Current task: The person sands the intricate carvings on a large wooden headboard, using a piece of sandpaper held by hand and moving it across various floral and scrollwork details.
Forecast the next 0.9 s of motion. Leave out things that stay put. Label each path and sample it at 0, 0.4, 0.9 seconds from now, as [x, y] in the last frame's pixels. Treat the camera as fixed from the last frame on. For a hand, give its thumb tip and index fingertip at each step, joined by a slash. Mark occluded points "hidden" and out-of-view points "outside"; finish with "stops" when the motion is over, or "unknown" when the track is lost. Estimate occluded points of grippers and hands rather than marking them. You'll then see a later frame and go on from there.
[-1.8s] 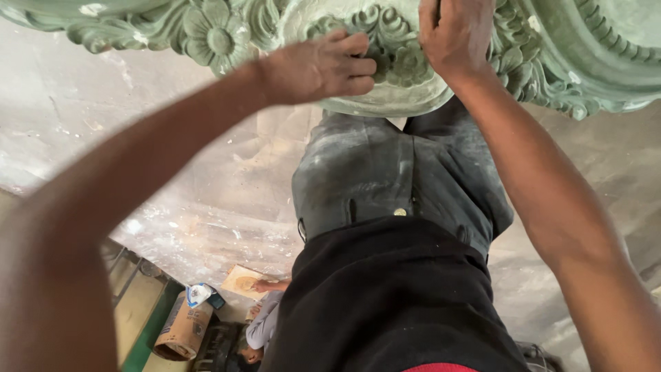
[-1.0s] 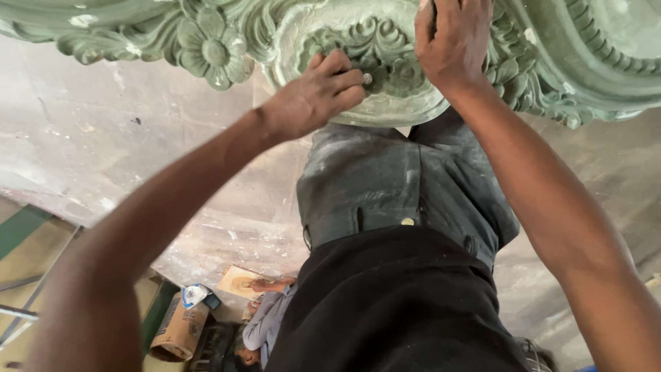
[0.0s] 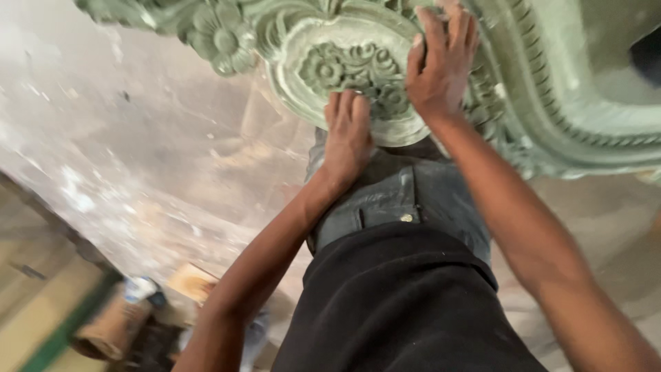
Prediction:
small sandpaper scrap: [356, 93] [367, 79] [387, 62]
left hand: [360, 122]/[366, 103] [375, 89]/[371, 75] [400, 80]/[395, 65]
right hand: [418, 32]/[416, 7] [414, 16]/outside [432, 7]/outside

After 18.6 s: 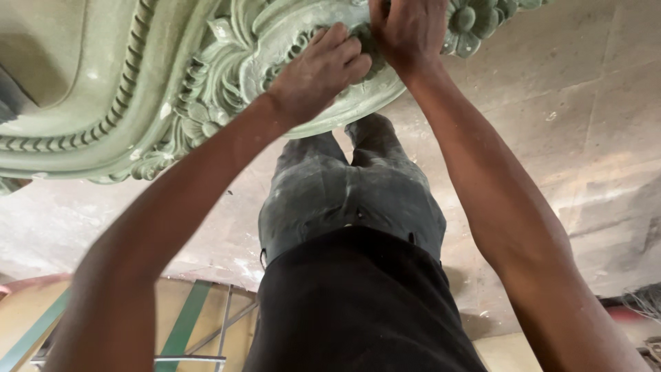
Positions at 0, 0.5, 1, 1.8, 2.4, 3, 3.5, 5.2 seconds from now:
folded gray sandpaper piece: hidden hidden [356, 14] [313, 81] [305, 99] [329, 81] [352, 49] [304, 49]
left hand: [340, 74]/[357, 66] [344, 73]/[355, 68] [345, 24]/[332, 13] [296, 89]/[291, 75] [286, 84]/[283, 69] [279, 70]/[274, 57] [290, 82]/[291, 59] unknown

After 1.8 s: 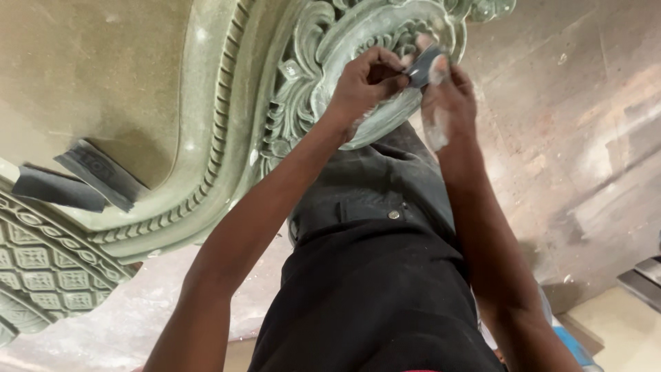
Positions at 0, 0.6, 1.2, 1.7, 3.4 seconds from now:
folded gray sandpaper piece: [423, 66] [417, 86] [444, 58] [450, 27] [406, 44]
left hand: [404, 81]/[397, 71] [396, 80]/[395, 67] [392, 68]/[391, 57] [393, 79]/[395, 58] unknown
right hand: [436, 64]/[418, 47] [406, 88]/[414, 78] [455, 46]/[444, 42] [437, 34]/[436, 22] [412, 63]/[393, 44]

